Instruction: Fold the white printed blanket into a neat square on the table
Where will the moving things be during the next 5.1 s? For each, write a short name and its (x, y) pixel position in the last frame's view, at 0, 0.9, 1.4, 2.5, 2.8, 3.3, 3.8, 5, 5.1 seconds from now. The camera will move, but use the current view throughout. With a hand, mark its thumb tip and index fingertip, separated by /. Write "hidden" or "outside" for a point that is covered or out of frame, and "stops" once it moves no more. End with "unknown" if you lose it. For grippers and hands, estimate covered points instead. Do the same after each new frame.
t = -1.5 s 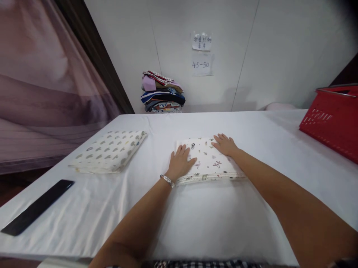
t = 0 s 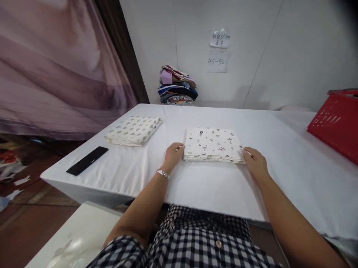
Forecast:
white blanket with small mixed prints: (213, 144) (214, 144) (211, 143) (212, 145) (220, 146) (226, 143) stops
left hand: (182, 148)/(184, 145) (188, 151)/(183, 157) (187, 151)/(182, 157) (186, 152)/(183, 148) (203, 162)/(201, 157) (189, 140)/(191, 136) (192, 140)/(196, 138) stops
right hand: (244, 152)/(242, 149) (245, 153)/(244, 152) (247, 152)/(244, 151) (236, 154)/(241, 148) (247, 142)/(249, 134) (214, 149)/(210, 147) (210, 154)/(208, 150) stops

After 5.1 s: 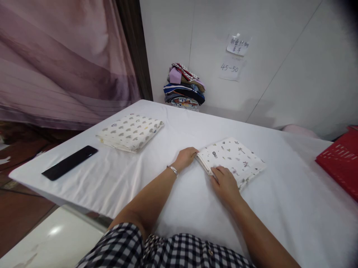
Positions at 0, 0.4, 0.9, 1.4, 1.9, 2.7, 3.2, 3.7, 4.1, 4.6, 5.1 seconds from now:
white blanket with small mixed prints: (232, 161) (231, 161) (231, 161) (232, 160) (231, 160) (232, 156) (236, 158) stops
left hand: (195, 153)/(200, 153) (193, 153)/(197, 152) (195, 157)/(199, 154) (194, 155)/(198, 153) (194, 155)/(200, 153) (205, 171)/(206, 171) (217, 173)/(219, 171) (219, 174)/(219, 174) (219, 172)/(219, 173) (218, 174)/(223, 175) (222, 173)/(223, 175)
right hand: (212, 176)/(210, 169) (213, 176)/(210, 169) (213, 176)/(211, 169) (214, 176)/(211, 169) (216, 180)/(211, 170) (250, 189)/(241, 175) (236, 180)/(231, 176) (232, 180)/(227, 175) (233, 178)/(227, 173) (234, 177)/(227, 173) (231, 179)/(227, 173)

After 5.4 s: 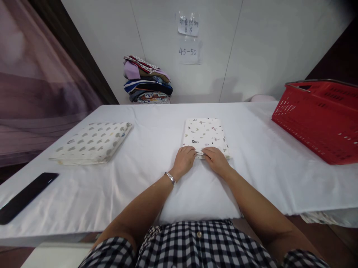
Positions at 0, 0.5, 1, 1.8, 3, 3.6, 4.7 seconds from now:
left hand: (196, 154)/(197, 155) (186, 156)/(192, 150) (187, 155)/(190, 150) (186, 153)/(189, 144) (185, 156)/(189, 145) (185, 156)/(191, 149) (201, 151)/(205, 150)
right hand: (204, 155)/(200, 152) (206, 154)/(202, 152) (205, 154)/(201, 150) (191, 157)/(189, 154) (190, 155)/(185, 153) (218, 157)/(214, 151) (228, 153)/(228, 156)

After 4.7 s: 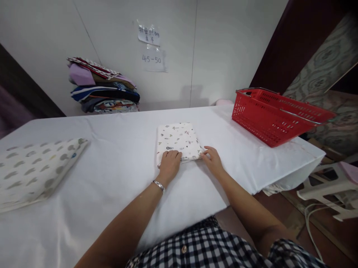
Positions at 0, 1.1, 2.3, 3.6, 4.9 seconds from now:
right hand: (202, 154)/(203, 157) (201, 154)/(203, 156) (203, 154)/(206, 157) (203, 149)/(206, 148) (200, 152)/(204, 153)

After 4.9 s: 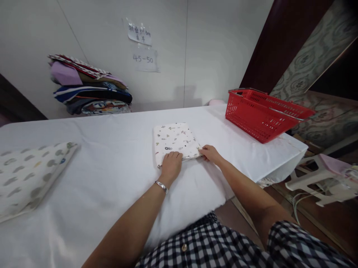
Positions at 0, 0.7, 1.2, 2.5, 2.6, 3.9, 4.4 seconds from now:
white blanket with small mixed prints: (176, 141) (176, 142) (173, 141) (170, 144) (169, 143) (173, 149) (173, 149)
left hand: (179, 158)/(182, 157) (159, 166)/(165, 160) (172, 166)/(173, 157) (142, 157)/(146, 149) (146, 159)/(151, 148) (151, 170)/(151, 173) (150, 170)/(150, 174)
right hand: (198, 151)/(201, 152) (198, 151)/(200, 154) (183, 158)/(183, 147) (181, 149)/(181, 144) (184, 142)/(184, 139) (160, 168)/(157, 166) (157, 165)/(156, 169)

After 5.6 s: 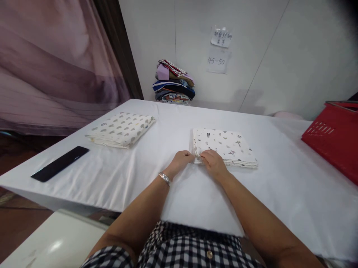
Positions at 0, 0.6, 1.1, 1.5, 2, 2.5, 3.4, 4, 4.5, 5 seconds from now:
left hand: (194, 157)/(192, 161) (195, 159)/(190, 162) (194, 158)/(192, 161) (194, 162)/(192, 165) (196, 157)/(193, 160) (195, 157)/(193, 157) (204, 161)/(204, 160) stops
right hand: (203, 157)/(198, 157) (199, 159)/(197, 162) (201, 158)/(198, 158) (201, 161)/(198, 164) (199, 163)/(196, 164) (238, 162)/(233, 161) (227, 161)/(222, 158) (226, 161)/(221, 158) (228, 157)/(222, 159) (228, 161)/(222, 160)

